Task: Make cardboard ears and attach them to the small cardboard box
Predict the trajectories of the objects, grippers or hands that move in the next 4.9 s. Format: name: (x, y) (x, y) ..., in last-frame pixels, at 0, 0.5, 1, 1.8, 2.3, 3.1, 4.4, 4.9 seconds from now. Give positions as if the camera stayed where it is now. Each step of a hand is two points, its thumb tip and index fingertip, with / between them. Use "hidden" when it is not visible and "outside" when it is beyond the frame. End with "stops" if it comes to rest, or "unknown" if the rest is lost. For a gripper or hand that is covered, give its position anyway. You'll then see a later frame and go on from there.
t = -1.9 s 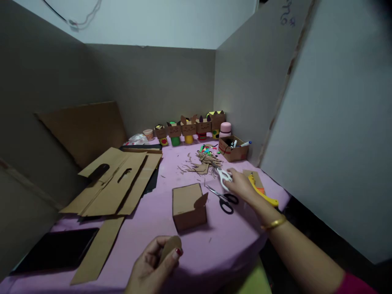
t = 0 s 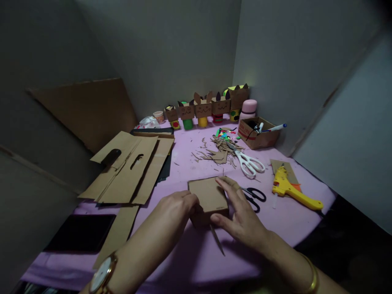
cardboard ear: (217, 239) (217, 239) (217, 239) (217, 239) (217, 239) (217, 239) (208, 245) (221, 267)
left hand: (193, 211)/(201, 221) (192, 210)/(197, 203) (200, 221)/(191, 181) (205, 218)/(194, 180) (212, 220)/(194, 179) (212, 218)/(196, 180) (174, 243)/(166, 224) (219, 264)/(219, 269)
right hand: (211, 216)/(216, 180) (209, 218)/(209, 185) (201, 207)/(198, 213) (202, 207)/(203, 218) (202, 205)/(199, 210) (202, 208)/(199, 205) (217, 249)/(217, 252) (238, 263)/(239, 281)

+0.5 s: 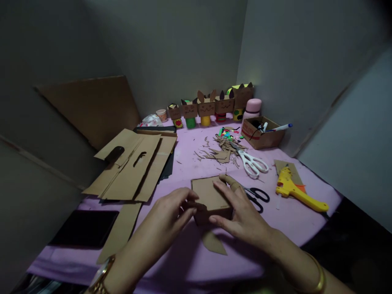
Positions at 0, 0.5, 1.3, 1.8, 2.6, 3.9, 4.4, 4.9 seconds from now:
cardboard ear: (214, 243) (214, 243) (214, 243) (214, 243) (214, 243) (211, 244) (224, 267) (244, 223)
left hand: (195, 209)/(200, 201) (203, 220)/(194, 179) (208, 216)/(197, 178) (215, 219)/(197, 178) (214, 217)/(198, 178) (176, 240)/(169, 221) (222, 263)/(222, 268) (240, 256)/(239, 258)
right hand: (212, 217)/(212, 183) (204, 205)/(201, 211) (205, 205)/(206, 216) (205, 204)/(202, 209) (205, 206)/(202, 204) (219, 248)/(219, 251) (242, 262)/(242, 281) (251, 211)/(251, 223)

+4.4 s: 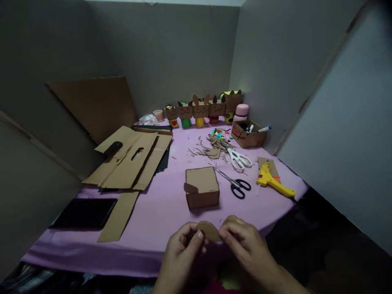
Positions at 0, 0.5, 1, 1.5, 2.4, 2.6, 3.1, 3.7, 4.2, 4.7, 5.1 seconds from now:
cardboard ear: (208, 231) (224, 198) (219, 179) (214, 183) (214, 184) (214, 185) (214, 185) (215, 184) (214, 182) (218, 234) (215, 230)
left hand: (207, 230)/(207, 235) (220, 222)/(221, 228) (202, 210)/(201, 214) (196, 203)/(189, 203) (201, 198)/(176, 175) (206, 194)/(179, 168) (207, 193)/(182, 167) (205, 196)/(180, 169) (193, 213)/(170, 187) (220, 238)/(222, 244) (219, 231)/(216, 241)
right hand: (222, 228)/(222, 244) (231, 189)/(231, 200) (225, 172)/(221, 177) (220, 177)/(215, 182) (217, 181)/(211, 184) (216, 182)/(211, 185) (216, 182)/(212, 186) (216, 185)/(214, 177) (219, 178)/(216, 179) (221, 231)/(219, 231) (239, 161)/(239, 157)

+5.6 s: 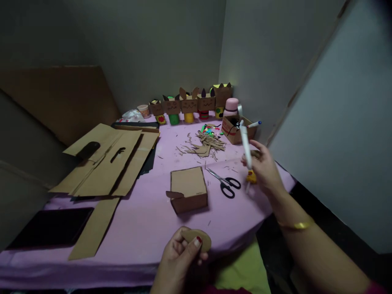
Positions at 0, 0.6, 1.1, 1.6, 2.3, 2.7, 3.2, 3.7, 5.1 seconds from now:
white-handled scissors: (246, 145) (243, 291) (242, 287) (249, 278) (256, 242) (243, 227) (226, 178) (223, 193) (220, 215)
cardboard ear: (198, 239) (199, 266) (197, 277) outside (226, 254) (223, 241) (210, 183) (206, 199) (203, 186)
left hand: (205, 235)/(198, 241) (208, 263)/(202, 270) (206, 281)/(203, 287) outside (222, 261)/(221, 251) (219, 227)/(222, 214) (205, 226)/(206, 220) (207, 212)/(206, 215) (205, 225)/(204, 222)
right hand: (242, 158)/(242, 147) outside/(231, 273) outside/(232, 274) outside/(235, 267) (235, 250)/(239, 225) (223, 249)/(229, 213) (210, 192)/(220, 171) (209, 207)/(216, 184) (207, 184)/(202, 186)

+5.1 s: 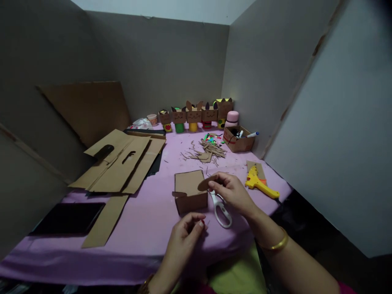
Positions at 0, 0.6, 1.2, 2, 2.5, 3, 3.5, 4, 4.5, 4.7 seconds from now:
cardboard ear: (205, 185) (202, 189) (203, 187) (203, 187) (203, 187) (202, 187) (203, 186) (203, 187) (207, 207) (204, 221)
left hand: (206, 220)/(205, 219) (200, 211)/(198, 204) (199, 210)/(197, 205) (197, 210)/(195, 206) (177, 196)/(178, 190) (178, 191)/(183, 193) (178, 193)/(178, 182) (178, 196)/(175, 181) (196, 221)/(199, 219) (208, 225)/(203, 233)
right hand: (209, 183)/(204, 185) (206, 185)/(201, 188) (206, 184)/(202, 188) (205, 186)/(203, 190) (205, 185)/(202, 190) (205, 185)/(203, 190) (206, 185)/(204, 191) (205, 188)/(203, 190) (207, 208)/(207, 214) (215, 208)/(214, 213)

